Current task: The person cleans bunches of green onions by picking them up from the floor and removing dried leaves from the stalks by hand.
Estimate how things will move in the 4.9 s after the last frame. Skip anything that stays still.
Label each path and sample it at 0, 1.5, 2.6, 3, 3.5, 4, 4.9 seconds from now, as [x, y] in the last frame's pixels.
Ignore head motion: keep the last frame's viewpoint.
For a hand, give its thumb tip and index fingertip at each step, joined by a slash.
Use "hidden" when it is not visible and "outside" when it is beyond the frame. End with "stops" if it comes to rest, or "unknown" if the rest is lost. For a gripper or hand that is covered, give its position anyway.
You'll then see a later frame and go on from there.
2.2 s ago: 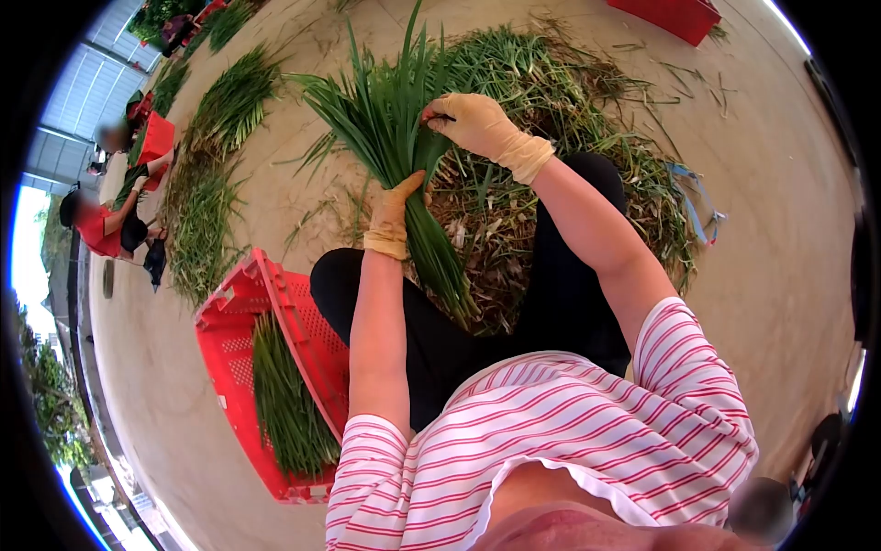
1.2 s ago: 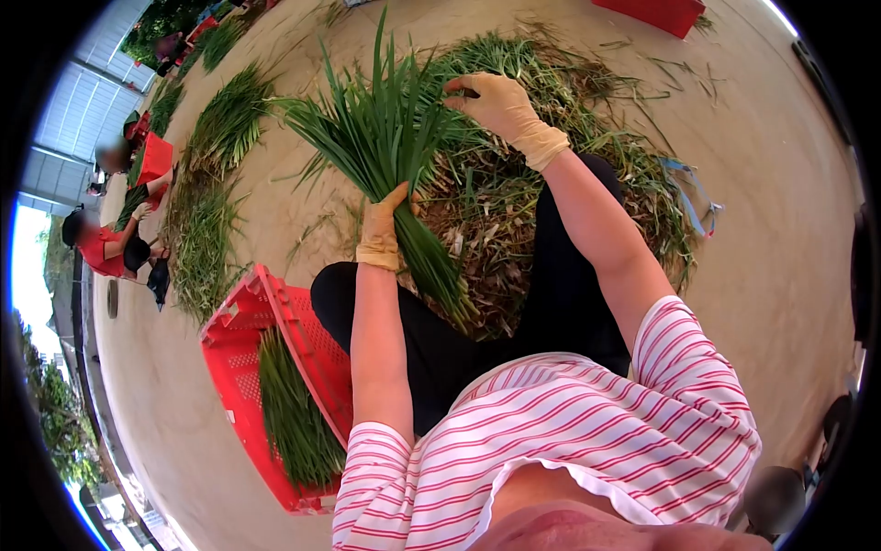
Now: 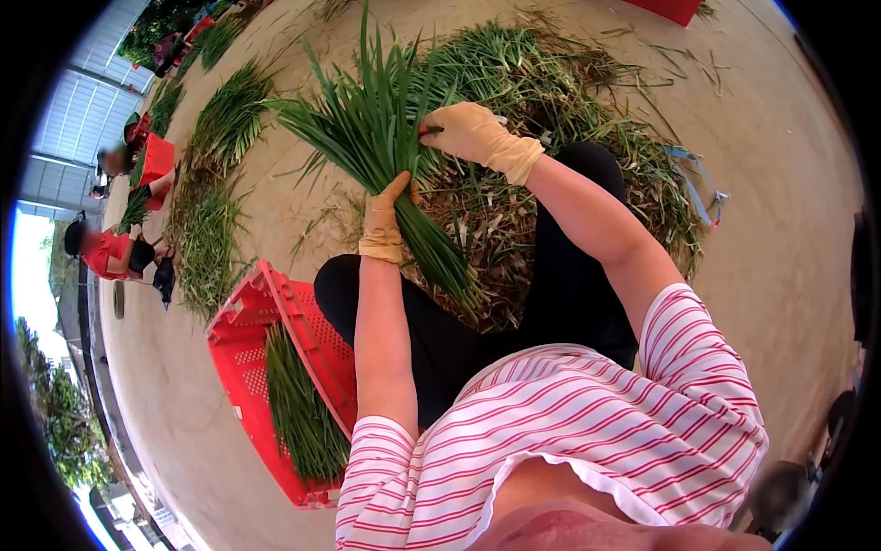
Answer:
bunch of green onions: [390, 174] [404, 178] [420, 171] [423, 171] [416, 174] [426, 173] [437, 175]
left hand: [405, 174]/[409, 179] [423, 183]/[424, 185] [447, 183]/[446, 184] [449, 185]/[447, 183] [440, 184]/[436, 182] [450, 190]/[442, 186] [458, 194]/[439, 181]
right hand: [426, 139]/[426, 129] [496, 67]/[493, 65] [438, 87]/[443, 84] [441, 87]/[443, 89] [495, 74]/[494, 72] [462, 69]/[456, 73] [483, 37]/[467, 37]

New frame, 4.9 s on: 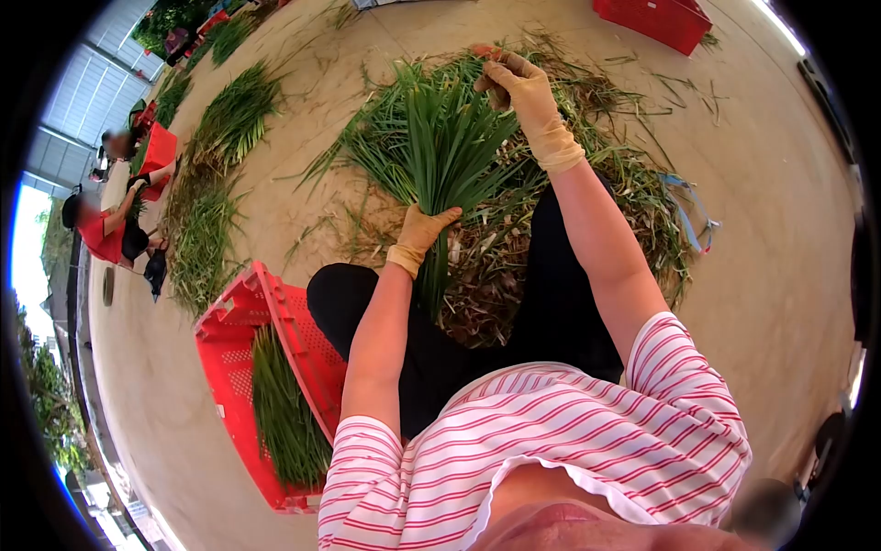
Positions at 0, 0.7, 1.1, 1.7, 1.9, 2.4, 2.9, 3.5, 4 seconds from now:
bunch of green onions: [436, 190] [445, 197] [446, 197] [442, 192] [425, 193] [429, 189] [425, 191] [401, 191] [407, 188]
left hand: [456, 211]/[439, 196] [469, 214]/[459, 203] [467, 214]/[456, 206] [464, 208]/[458, 202] [448, 205]/[442, 203] [431, 186]/[441, 193] [431, 189]/[433, 192] [422, 186]/[425, 185] [435, 191]/[431, 188]
right hand: [493, 60]/[478, 59] [453, 95]/[455, 99] [457, 96]/[455, 100] [470, 90]/[462, 83] [503, 62]/[504, 55] [432, 141]/[430, 129] [423, 164]/[425, 155] [407, 164]/[403, 153] [417, 146]/[427, 137]

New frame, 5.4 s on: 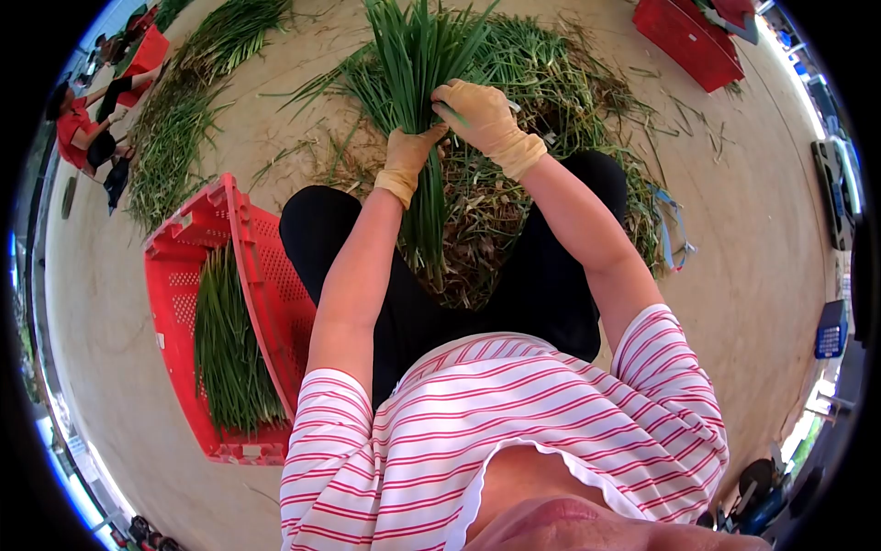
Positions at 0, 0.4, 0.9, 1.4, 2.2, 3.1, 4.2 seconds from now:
bunch of green onions: [417, 123] [417, 118] [423, 121] [397, 148] [400, 106] [421, 119] [440, 133]
left hand: [444, 125]/[442, 123] [447, 117]/[441, 117] [441, 119]/[438, 123] [388, 98]/[392, 110] [424, 113]/[427, 102] [441, 135]/[440, 129] [456, 152]/[457, 143]
right hand: [438, 105]/[440, 95] [475, 59]/[465, 65] [502, 45]/[496, 40] [417, 189]/[413, 165] [417, 175]/[407, 168] [499, 56]/[489, 53] [631, 43]/[622, 42]

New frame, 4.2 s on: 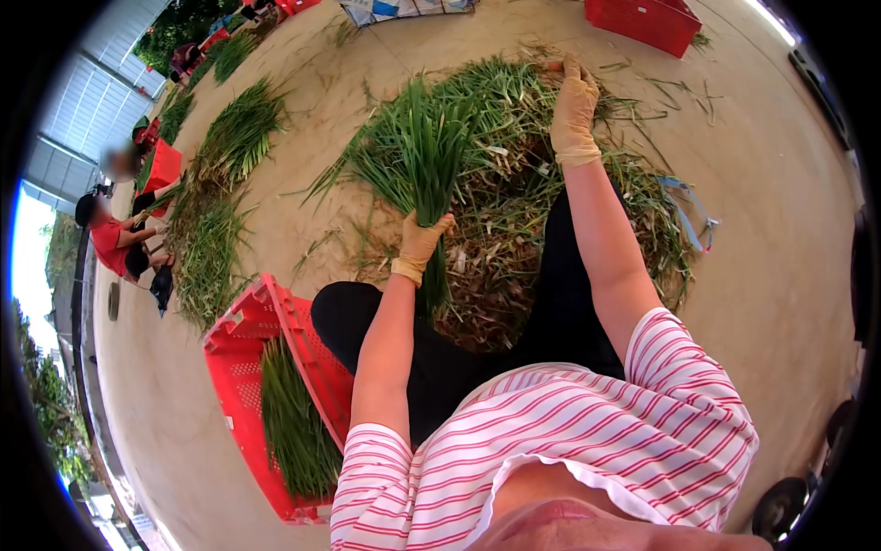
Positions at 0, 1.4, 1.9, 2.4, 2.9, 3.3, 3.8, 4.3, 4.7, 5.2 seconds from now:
left hand: [449, 215]/[448, 207] [453, 216]/[454, 201] [450, 213]/[451, 202] [461, 216]/[459, 207] [452, 211]/[452, 205] [451, 210]/[441, 199] [447, 205]/[427, 192] stops
right hand: [555, 57]/[548, 60] [444, 127]/[448, 126] [477, 97]/[469, 102] [453, 124]/[446, 112] [462, 104]/[462, 105] [467, 110]/[463, 94] [460, 106]/[460, 109] [421, 183]/[424, 176] [421, 178]/[421, 173] [411, 173]/[413, 176]

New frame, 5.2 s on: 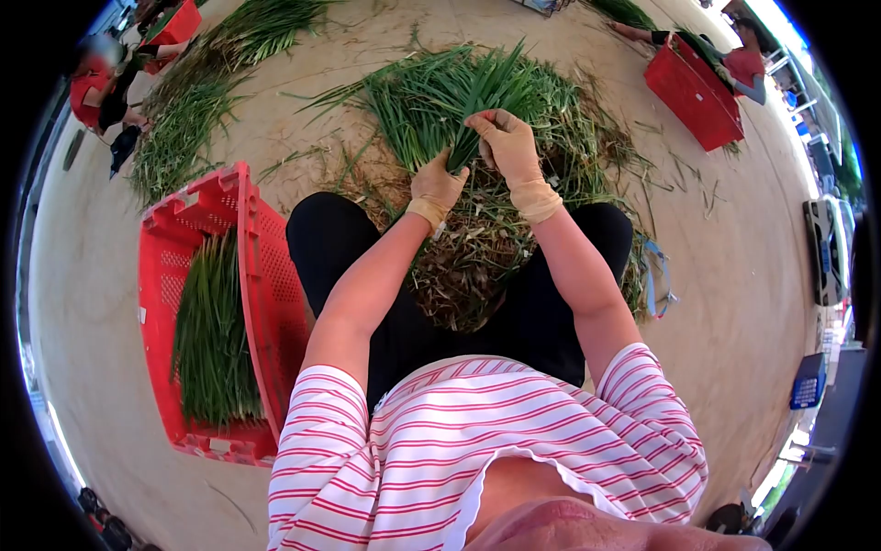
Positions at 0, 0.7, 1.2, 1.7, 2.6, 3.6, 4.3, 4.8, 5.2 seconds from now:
bunch of green onions: [458, 152] [466, 156] [471, 160] [466, 160] [471, 155] [482, 166] [436, 140] [457, 175] [474, 164]
left hand: [467, 169]/[448, 148] [473, 172]/[462, 160] [477, 180]/[479, 172] [478, 181]/[481, 171] [475, 177]/[459, 154] [481, 185]/[471, 159] [453, 145]/[444, 138] [408, 110]/[382, 110] [412, 153]/[399, 144]
right hand: [473, 123]/[468, 127] [562, 90]/[563, 91] [596, 90]/[596, 82] [554, 98]/[549, 102] [591, 103]/[582, 108] [534, 101]/[534, 102] [521, 123]/[552, 89] [449, 192]/[440, 188] [467, 157]/[449, 150]

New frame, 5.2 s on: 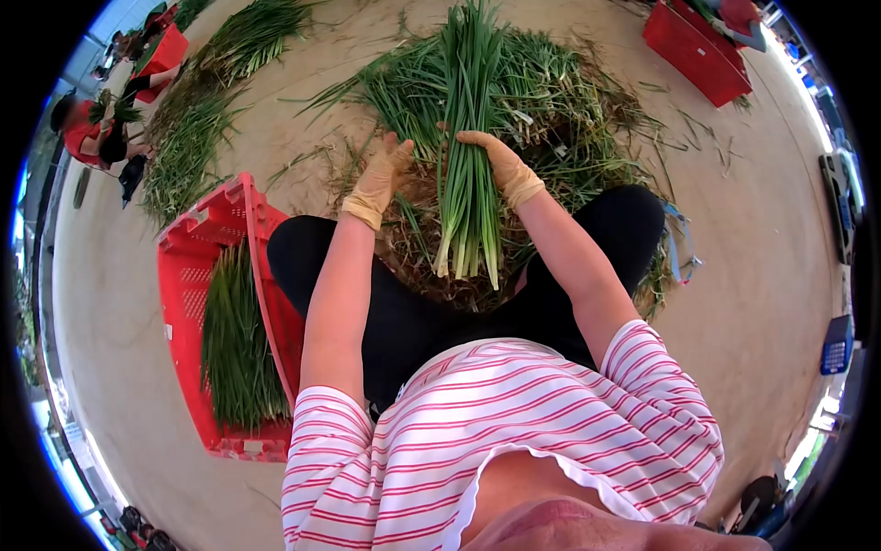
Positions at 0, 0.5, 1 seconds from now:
bunch of green onions: [468, 143] [405, 155] [384, 159]
left hand: [402, 141]/[392, 133] [390, 141]/[407, 118] [354, 151]/[393, 100]
right hand: [459, 137]/[441, 133] [407, 104]/[416, 110] [430, 180]/[430, 185]

